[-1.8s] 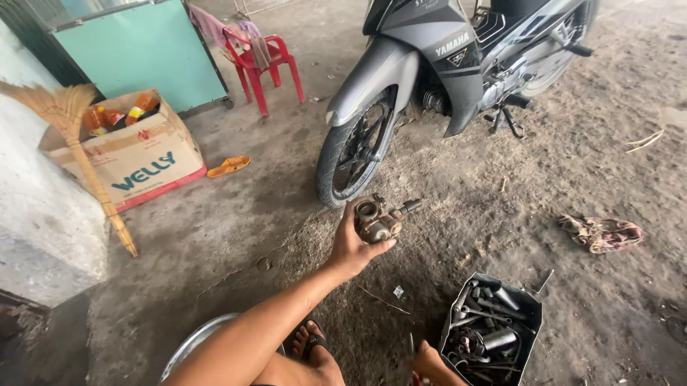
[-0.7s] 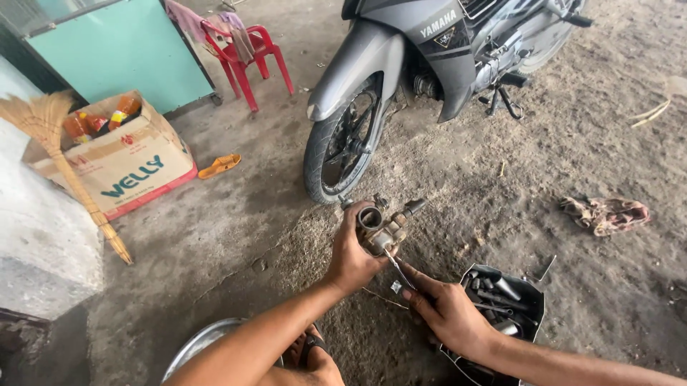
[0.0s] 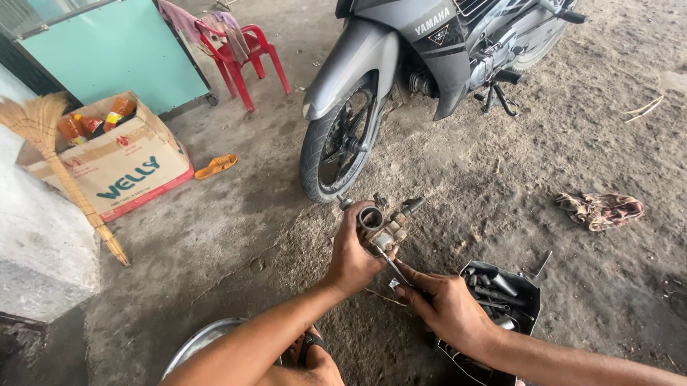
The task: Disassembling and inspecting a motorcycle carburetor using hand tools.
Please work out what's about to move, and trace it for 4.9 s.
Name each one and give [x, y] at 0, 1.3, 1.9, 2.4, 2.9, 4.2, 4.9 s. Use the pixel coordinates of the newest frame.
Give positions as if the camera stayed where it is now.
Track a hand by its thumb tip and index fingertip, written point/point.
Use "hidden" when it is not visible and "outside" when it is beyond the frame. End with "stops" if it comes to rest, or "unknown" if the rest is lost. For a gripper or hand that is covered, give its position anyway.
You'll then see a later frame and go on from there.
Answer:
red-handled screwdriver: [413, 289] [420, 310] [429, 302] [426, 281] [424, 297] [431, 282] [437, 304]
left hand: [398, 243]/[373, 203] [395, 248]/[379, 206] [406, 250]/[381, 207] [401, 248]/[380, 205] [399, 245]/[375, 202] [403, 247]/[379, 203] [418, 256]/[379, 207]
right hand: [404, 298]/[399, 270] [405, 291]/[410, 302] [402, 286]/[402, 285] [413, 281]/[418, 279] [404, 280]/[401, 291] [410, 271]/[408, 278] [406, 272]/[406, 283]

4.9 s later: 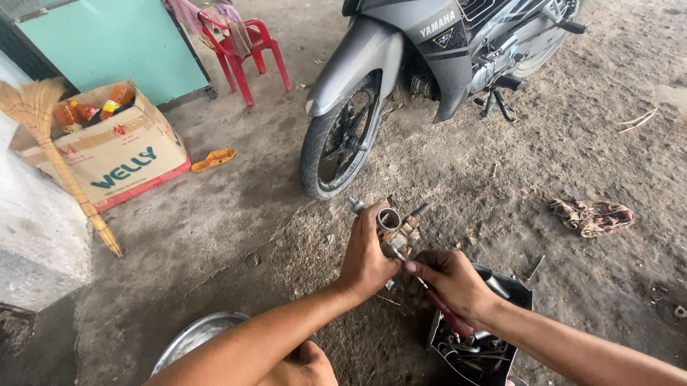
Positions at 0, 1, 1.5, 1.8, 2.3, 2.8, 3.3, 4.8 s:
metal carburetor body: [394, 231] [397, 229] [396, 228] [395, 227] [398, 231] [379, 225] stops
red-handled screwdriver: [438, 301] [442, 297] [439, 296] [439, 295] [446, 307] [461, 312] [427, 285] [416, 283]
carburetor fuel inlet fitting with black hose: [415, 217] [418, 216] [418, 214] [417, 214] [423, 220] [398, 223] [408, 209] [403, 205]
left hand: [421, 253]/[384, 203] [400, 251]/[387, 204] [424, 251]/[386, 201] [410, 252]/[384, 202] [419, 261]/[390, 206] [396, 239]/[374, 203] [395, 246]/[378, 205] [392, 238]/[369, 198]
right hand: [408, 269]/[407, 280] [408, 274]/[417, 276] [412, 263]/[407, 274] [411, 266]/[418, 277] [407, 272]/[404, 261] [420, 251]/[425, 268] [423, 297]/[413, 270] [417, 291]/[402, 261]

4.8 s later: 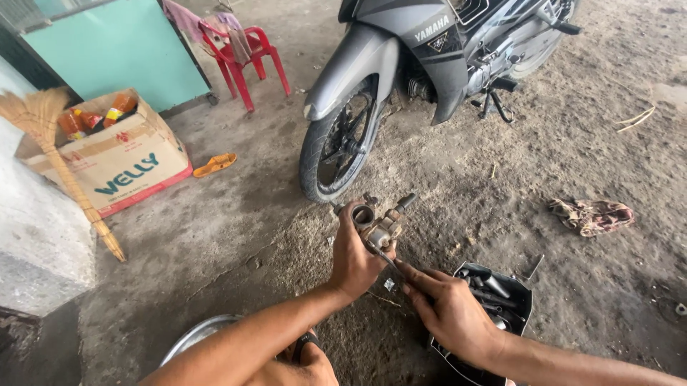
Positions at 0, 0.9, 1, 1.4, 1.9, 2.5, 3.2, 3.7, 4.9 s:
metal carburetor body: [374, 226] [353, 238] [358, 244] [366, 246] [366, 248] [366, 248] [365, 250] [373, 259] [370, 270]
red-handled screwdriver: [413, 286] [460, 269] [459, 274] [466, 285] stops
carburetor fuel inlet fitting with black hose: [399, 209] [397, 252] [400, 261] [407, 267] [406, 268] [406, 268] [405, 270] [413, 282] [406, 278]
left hand: [390, 242]/[366, 202] [358, 271]/[368, 216] [353, 275]/[370, 219] [357, 277]/[380, 221] [361, 277]/[381, 223] [360, 276]/[382, 226] [362, 289]/[380, 233] [368, 286]/[392, 249] [379, 275]/[388, 256]
right hand: [414, 294]/[400, 264] [455, 279]/[442, 259] [454, 280]/[433, 256] [456, 288]/[430, 265] [450, 288]/[426, 263] [444, 290]/[432, 268] [441, 304]/[452, 291] [447, 286]/[445, 288] [436, 291]/[449, 286]

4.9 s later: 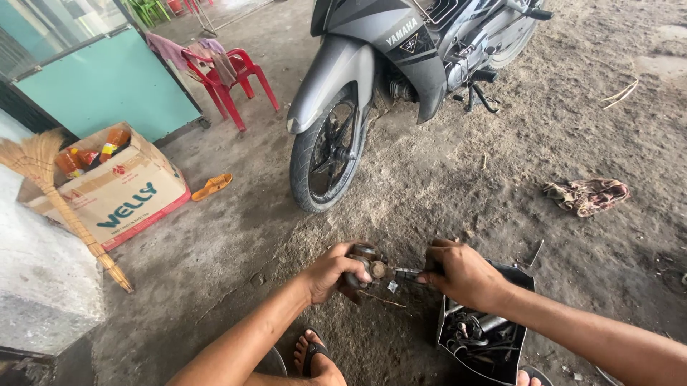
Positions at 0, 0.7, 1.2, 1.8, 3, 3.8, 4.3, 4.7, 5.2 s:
metal carburetor body: [360, 268] [363, 274] [364, 274] [371, 249] [384, 235] [385, 231] [387, 237] [390, 228] [382, 228]
red-handled screwdriver: [451, 277] [453, 275] [470, 275] [456, 314] [437, 305] [436, 299] [437, 312] [432, 312] [430, 318]
carburetor fuel inlet fitting with black hose: [395, 272] [397, 271] [398, 273] [419, 249] [425, 249] [426, 245] [417, 238] [425, 239] [414, 247]
left hand: [367, 272]/[376, 252] [372, 272]/[379, 260] [375, 273]/[381, 268] [385, 282]/[378, 229] [399, 275]/[391, 234] [415, 255]/[412, 232] [406, 248]/[403, 235] [416, 257]/[411, 233] [411, 257]/[407, 235]
right hand: [424, 281]/[437, 275] [417, 283]/[431, 273] [419, 278]/[420, 266] [414, 255]/[406, 267] [400, 273]/[405, 241] [406, 267]/[406, 240] [399, 265]/[405, 250] [406, 265]/[407, 256] [402, 279]/[399, 270]

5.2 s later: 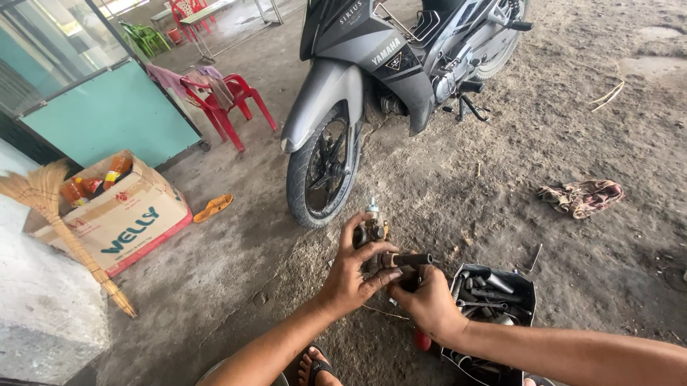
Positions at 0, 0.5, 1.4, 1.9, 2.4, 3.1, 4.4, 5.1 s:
metal carburetor body: [372, 242] [345, 244] [343, 249] [347, 253] [348, 253] [350, 256] [347, 251] [354, 257]
red-handled screwdriver: [423, 330] [462, 333] [425, 279] [426, 277] [430, 279] [434, 289] [432, 275] [433, 286]
carburetor fuel inlet fitting with black hose: [404, 259] [376, 261] [375, 265] [381, 271] [381, 270] [382, 274] [380, 268] [385, 276]
left hand: [401, 270]/[396, 249] [370, 268]/[366, 251] [366, 269]/[362, 251] [369, 274]/[365, 257] [370, 274]/[365, 257] [373, 273]/[366, 259] [370, 273]/[362, 255] [374, 277]/[369, 262]
right hand: [394, 293]/[391, 283] [423, 282]/[411, 287] [428, 287]/[414, 270] [428, 286]/[411, 270] [426, 287]/[411, 272] [428, 282]/[420, 286] [430, 283]/[423, 265] [424, 299]/[427, 287]

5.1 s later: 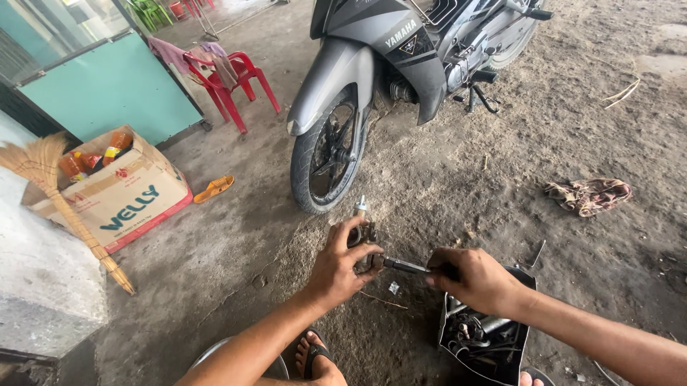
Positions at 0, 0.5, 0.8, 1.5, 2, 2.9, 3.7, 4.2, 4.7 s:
metal carburetor body: [363, 244] [369, 248] [372, 250] [375, 253] [376, 255] [388, 262] [365, 282] [377, 315] [396, 365]
red-handled screwdriver: [442, 276] [441, 277] [440, 278] [440, 278] [440, 278] [437, 283] [460, 278] [467, 308] [466, 309]
carburetor fuel inlet fitting with black hose: [394, 264] [398, 267] [400, 269] [402, 271] [403, 272] [406, 276] [429, 271] [416, 271] [418, 275]
left hand: [382, 265]/[378, 250] [387, 266]/[380, 254] [389, 269]/[383, 255] [390, 270]/[385, 258] [390, 272]/[385, 260] [406, 284]/[393, 264] [368, 302]/[367, 291] [383, 380]/[386, 359] [394, 239]/[401, 238]
right hand: [434, 288]/[436, 277] [430, 274]/[433, 264] [425, 281]/[432, 279] [427, 281]/[434, 278] [424, 280]/[427, 274] [411, 288]/[408, 270] [427, 281]/[423, 275] [422, 279]/[410, 270] [429, 279]/[412, 280]

